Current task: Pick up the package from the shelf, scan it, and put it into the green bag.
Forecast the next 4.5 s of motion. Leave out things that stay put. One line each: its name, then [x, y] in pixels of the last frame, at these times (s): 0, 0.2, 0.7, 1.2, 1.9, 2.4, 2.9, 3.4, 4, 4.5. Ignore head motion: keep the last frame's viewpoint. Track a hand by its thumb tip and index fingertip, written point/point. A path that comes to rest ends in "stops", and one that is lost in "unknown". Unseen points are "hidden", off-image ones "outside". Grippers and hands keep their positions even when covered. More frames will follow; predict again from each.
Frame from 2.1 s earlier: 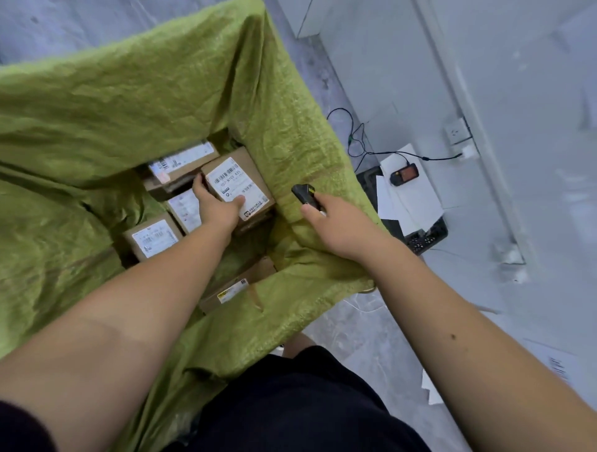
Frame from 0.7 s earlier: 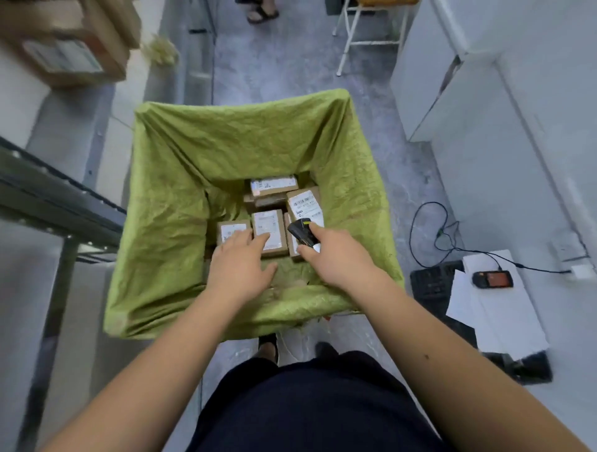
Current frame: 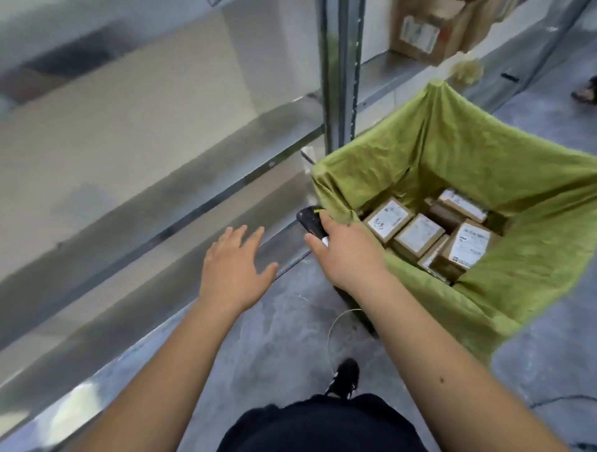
black handheld barcode scanner: [312, 221] [231, 255] outside outside outside outside outside outside outside outside
left hand: [277, 258]/[258, 223] [208, 299]/[179, 265] outside outside unknown
right hand: [307, 232]/[322, 208] [228, 270]/[242, 237] outside outside outside outside outside outside outside outside

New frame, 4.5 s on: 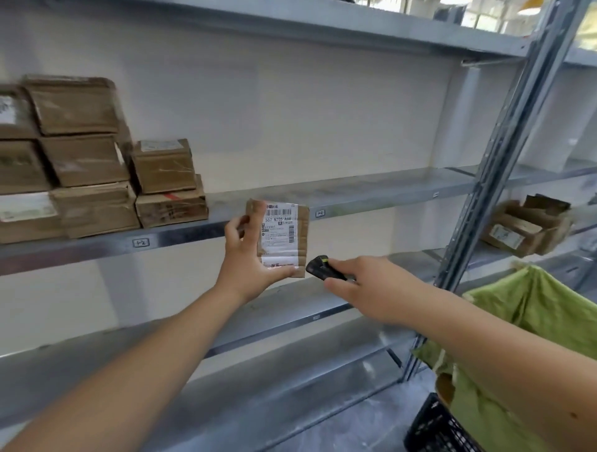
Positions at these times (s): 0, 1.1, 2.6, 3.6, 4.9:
black handheld barcode scanner: [323, 268] [461, 346] [590, 342] outside [575, 373]
small cardboard box with barcode label: [279, 238] [412, 330] [529, 308] [551, 374] [542, 381]
left hand: [299, 272]/[263, 200] [434, 372]/[384, 292] [537, 322]/[516, 285] [565, 380]/[538, 356] [534, 375]/[528, 358]
right hand: [326, 278]/[323, 271] [466, 357]/[457, 337] [581, 339]/outside [593, 374]/outside [568, 368]/[583, 382]

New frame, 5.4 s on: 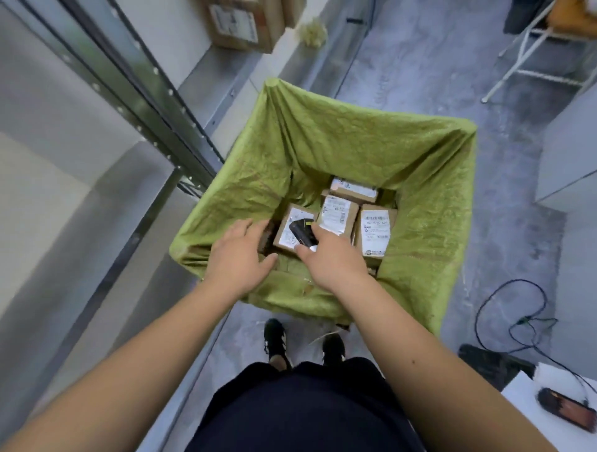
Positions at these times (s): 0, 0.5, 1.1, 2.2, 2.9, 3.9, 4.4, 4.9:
black handheld barcode scanner: [303, 232] [145, 312] outside hidden hidden hidden hidden hidden
left hand: [277, 254]/[263, 218] [127, 364]/[71, 330] unknown
right hand: [297, 242]/[311, 224] [136, 335]/[148, 281] outside unknown

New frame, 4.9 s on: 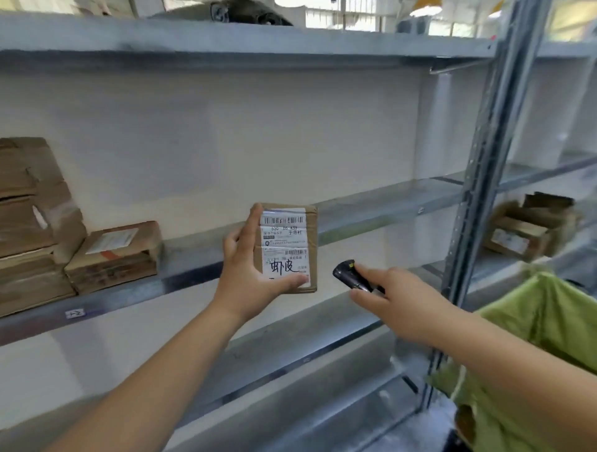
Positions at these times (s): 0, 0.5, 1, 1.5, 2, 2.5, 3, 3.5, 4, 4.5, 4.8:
black handheld barcode scanner: [352, 276] [521, 358] outside outside [584, 375] [584, 381] [584, 365] [518, 324] [355, 312] [238, 355] [214, 366]
cardboard box with handwriting on its label: [285, 248] [460, 330] [538, 339] [549, 353] [547, 365] [542, 371] [542, 371] [542, 371] [542, 371] hidden hidden
left hand: [306, 280]/[259, 204] [486, 364]/[439, 289] [560, 355]/[528, 300] [568, 354]/[539, 322] [551, 370]/[547, 345] [545, 380]/[548, 361] [542, 358]/[543, 335] [490, 328]/[474, 301] [338, 336]/[318, 304] [228, 395]/[199, 358] [204, 407]/[162, 378]
right hand: [352, 290]/[350, 263] [521, 365]/[520, 347] outside [587, 359]/outside [573, 366]/outside [574, 374]/outside [577, 363]/[593, 370] [518, 328]/[522, 323] [355, 321]/[355, 304] [240, 367]/[237, 347] [217, 379]/[214, 360]

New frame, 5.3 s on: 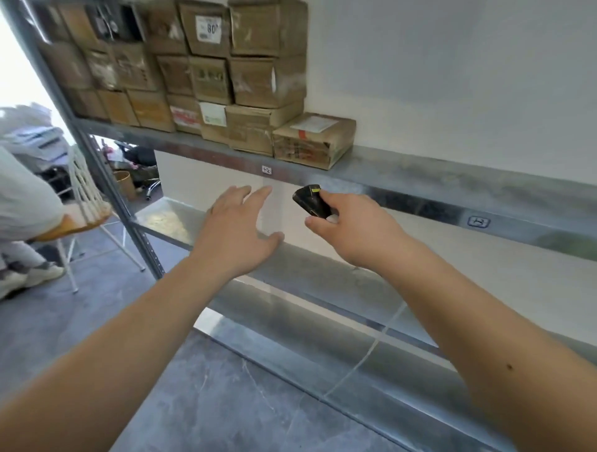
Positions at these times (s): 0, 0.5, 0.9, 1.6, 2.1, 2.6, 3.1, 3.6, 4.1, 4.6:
black handheld barcode scanner: [312, 201] [319, 133] [342, 139] [373, 140] [370, 135] [382, 132] [402, 131] [404, 147] [384, 184] [395, 196]
cardboard box with red stripe: [314, 139] [314, 139] [314, 139] [328, 133] [334, 140] [354, 152] [370, 146] [374, 138] [383, 139] [379, 138]
left hand: [281, 230]/[265, 182] [299, 164]/[292, 124] [310, 159]/[303, 129] [329, 148]/[317, 145] [331, 158]/[319, 133] [332, 124]/[329, 134] [358, 140]/[343, 100] [360, 172]/[352, 95] [367, 175]/[361, 102] [368, 174]/[359, 102]
right hand: [308, 215]/[315, 204] [313, 146]/[324, 142] [334, 148]/[348, 145] [365, 151]/[378, 153] [363, 145]/[375, 149] [375, 141]/[388, 143] [392, 139]/[406, 139] [396, 151]/[413, 140] [377, 188]/[390, 173] [386, 202]/[403, 191]

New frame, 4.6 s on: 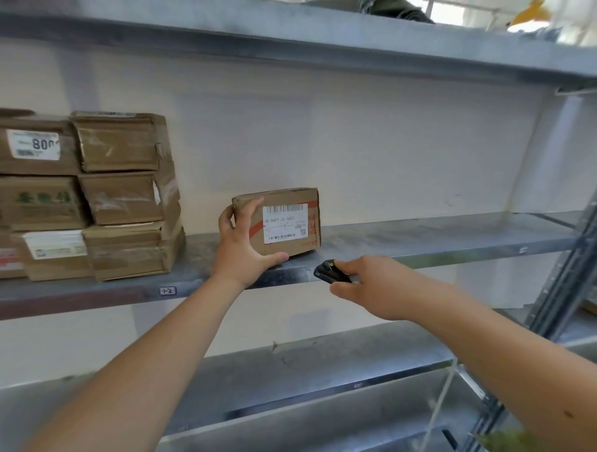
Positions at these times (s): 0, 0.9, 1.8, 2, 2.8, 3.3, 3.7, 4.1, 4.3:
black handheld barcode scanner: [331, 272] [444, 318] outside outside outside outside outside outside outside
cardboard box with red stripe: [278, 224] [390, 254] outside outside outside outside outside outside outside
left hand: [287, 258]/[264, 200] [390, 295]/[371, 225] outside outside outside outside outside outside outside
right hand: [332, 281]/[331, 265] [443, 334]/[438, 315] outside outside outside outside outside outside outside

